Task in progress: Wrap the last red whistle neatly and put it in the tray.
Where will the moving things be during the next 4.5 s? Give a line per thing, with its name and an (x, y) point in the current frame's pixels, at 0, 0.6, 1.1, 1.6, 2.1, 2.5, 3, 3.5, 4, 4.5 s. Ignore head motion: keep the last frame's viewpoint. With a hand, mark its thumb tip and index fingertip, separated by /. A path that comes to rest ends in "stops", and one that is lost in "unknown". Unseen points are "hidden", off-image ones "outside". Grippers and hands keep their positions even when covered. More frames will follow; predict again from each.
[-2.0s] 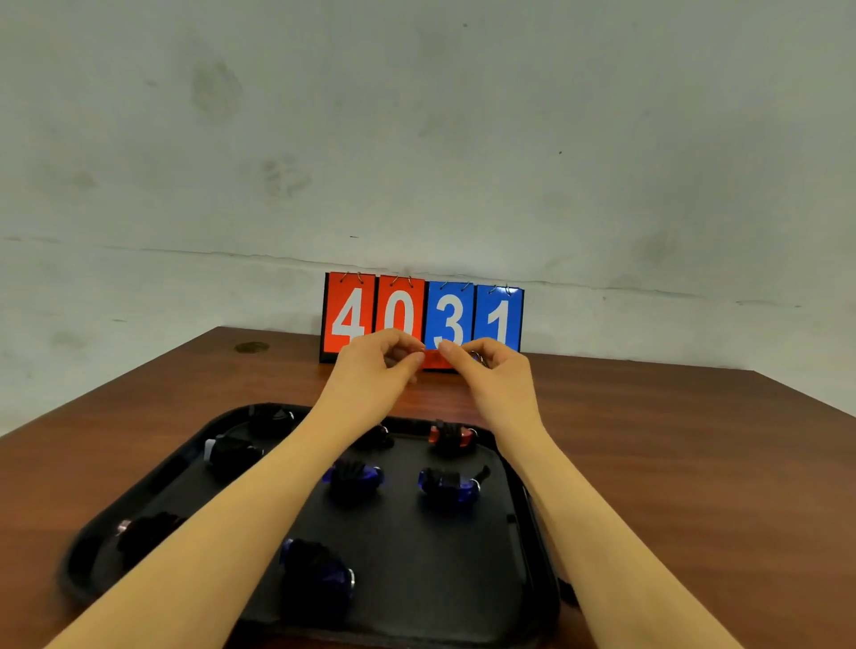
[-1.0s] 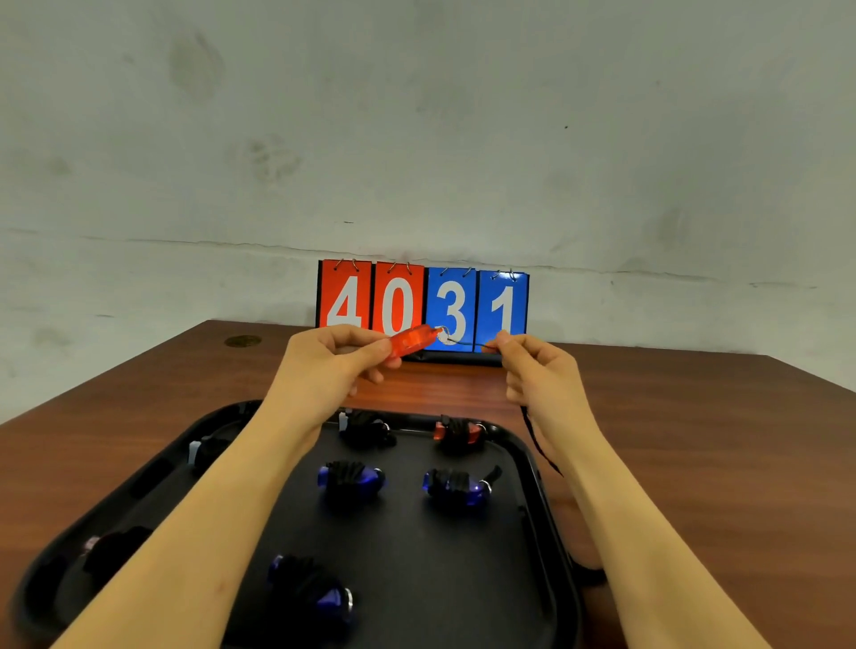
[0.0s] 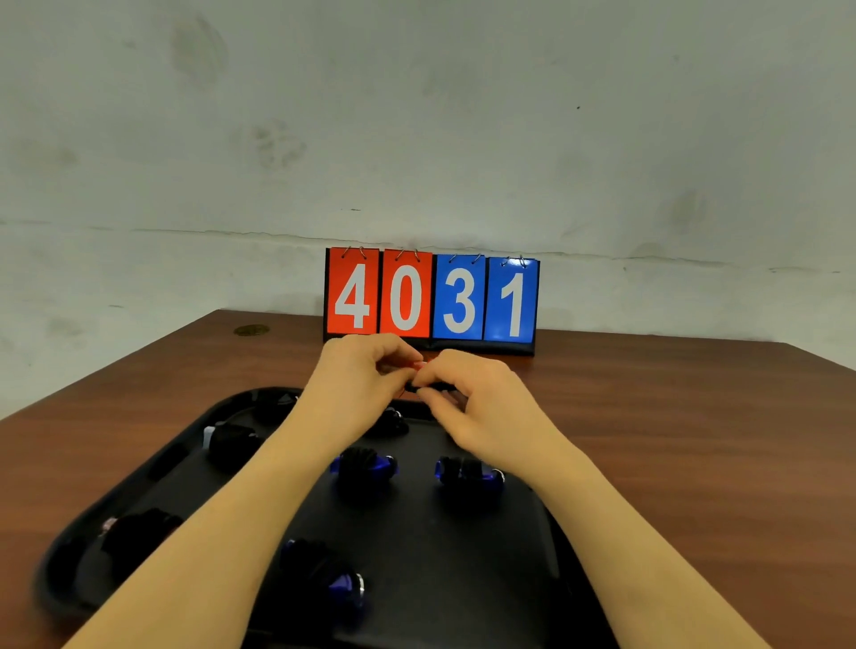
red whistle with black lanyard: (420, 369) (464, 401) (450, 339) (420, 328) (447, 370) (468, 386) (432, 334) (420, 348) (441, 370) (462, 385)
left hand: (418, 364)/(427, 352) (445, 392)/(455, 376) (429, 351)/(420, 334) (400, 335)/(393, 324) (427, 370)/(431, 355) (440, 379)/(448, 364) (410, 339)/(404, 326) (400, 343)/(399, 330) (418, 360)/(426, 348) (437, 376)/(443, 367)
right hand: (418, 387)/(405, 379) (462, 348)/(458, 338) (443, 362)/(437, 363) (437, 362)/(424, 368) (465, 335)/(452, 330) (467, 336)/(464, 337) (436, 368)/(423, 377) (430, 367)/(419, 376) (457, 340)/(449, 335) (466, 338)/(471, 331)

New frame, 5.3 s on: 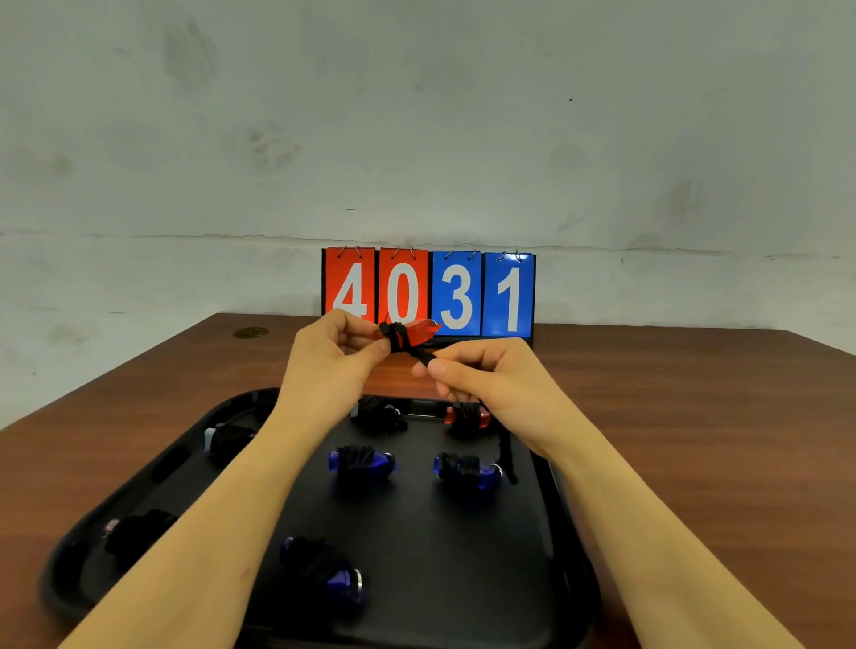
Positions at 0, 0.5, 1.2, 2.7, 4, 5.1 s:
red whistle with black lanyard: (409, 335) (410, 348) (449, 385) (415, 351) (428, 332) (423, 356)
left hand: (389, 337)/(384, 328) (390, 347)/(387, 339) (421, 380)/(426, 371) (396, 349)/(396, 337) (404, 343)/(401, 328) (431, 363)/(447, 326)
right hand: (427, 360)/(422, 380) (442, 341)/(431, 340) (450, 350)/(446, 349) (445, 344)/(438, 341) (455, 341)/(442, 324) (435, 360)/(432, 350)

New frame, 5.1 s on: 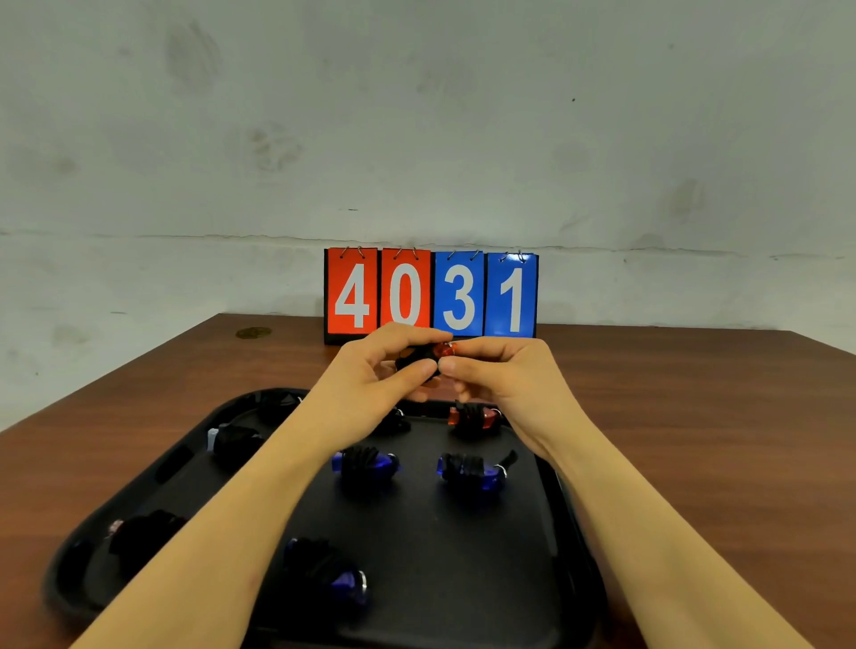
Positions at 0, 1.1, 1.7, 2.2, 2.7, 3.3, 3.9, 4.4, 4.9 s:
left hand: (434, 363)/(450, 326) (428, 351)/(436, 320) (425, 350)/(440, 321) (424, 352)/(441, 337) (436, 362)/(442, 346) (436, 358)/(444, 345) (440, 362)/(446, 349) (443, 362)/(445, 344) (436, 359)/(432, 336)
right hand: (439, 360)/(436, 350) (438, 353)/(435, 343) (447, 344)/(449, 333) (445, 355)/(439, 347) (442, 362)/(439, 359) (438, 362)/(438, 355) (440, 359)/(447, 354) (440, 356)/(443, 355) (440, 355)/(439, 350)

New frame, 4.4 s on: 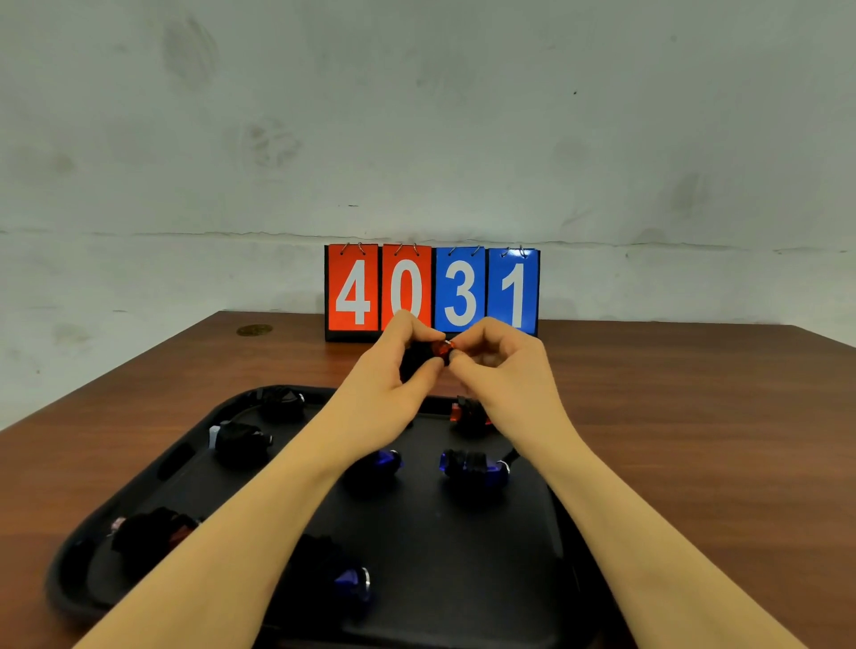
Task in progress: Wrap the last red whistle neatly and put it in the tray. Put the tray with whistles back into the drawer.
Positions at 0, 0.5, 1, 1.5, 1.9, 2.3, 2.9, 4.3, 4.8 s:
red whistle with black lanyard: (427, 353) (425, 354) (427, 348) (423, 348) (426, 340) (445, 360) (477, 516) (467, 500) (467, 500)
black plastic tray: (352, 504) (352, 504) (352, 504) (352, 504) (352, 504) (352, 504) (352, 504) (345, 498) (338, 474)
left hand: (446, 358)/(448, 340) (439, 355)/(435, 332) (431, 349)/(433, 332) (436, 347)/(432, 330) (448, 347)/(445, 325) (455, 377)/(447, 317) (499, 597)/(491, 531) (178, 481)/(146, 461) (197, 445)/(173, 425)
right hand: (443, 352)/(447, 351) (443, 351)/(442, 346) (450, 348)/(449, 348) (452, 339)/(447, 344) (460, 327)/(464, 330) (489, 356)/(488, 362) (543, 566)/(557, 597) (503, 485)/(550, 472) (482, 445)/(523, 436)

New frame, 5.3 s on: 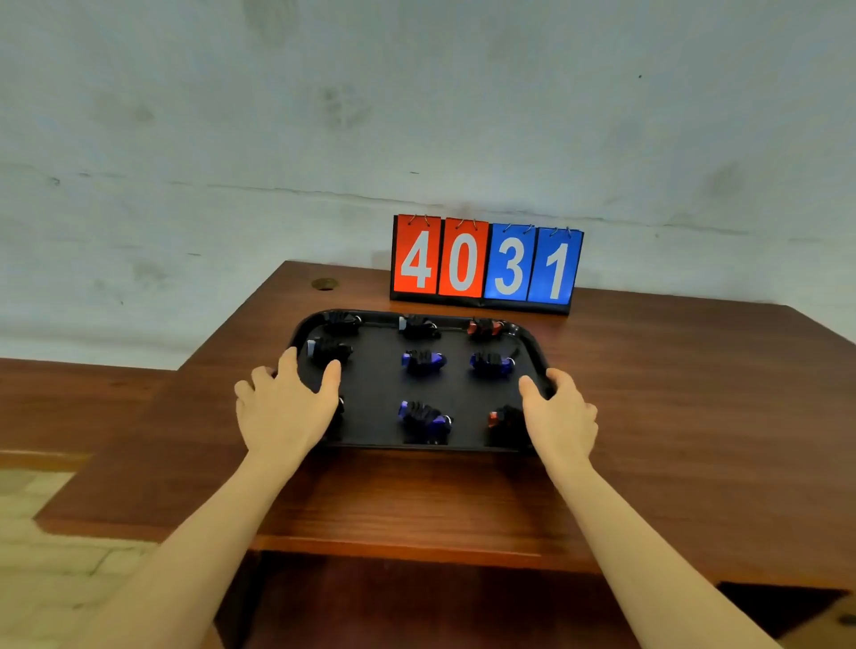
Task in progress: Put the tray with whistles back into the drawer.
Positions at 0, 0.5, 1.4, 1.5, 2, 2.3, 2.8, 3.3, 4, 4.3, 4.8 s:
black plastic tray: (420, 379) (397, 360) (446, 600) (453, 643) outside outside outside (459, 598) (459, 598) (459, 598) hidden
wooden desk drawer: (435, 609) (435, 609) (435, 609) (435, 609) (435, 609) (435, 609) (435, 609) outside (490, 639) (482, 614) (456, 589)
left hand: (333, 361)/(288, 345) (249, 336)/(200, 330) (239, 607)/(172, 572) outside/(172, 611) outside outside outside outside outside (394, 646)/outside (383, 600)/(370, 594)
right hand: (526, 375)/(550, 367) (537, 356)/(575, 349) outside/(722, 640) outside outside outside outside outside outside (478, 648)/outside (479, 592)/(492, 601)

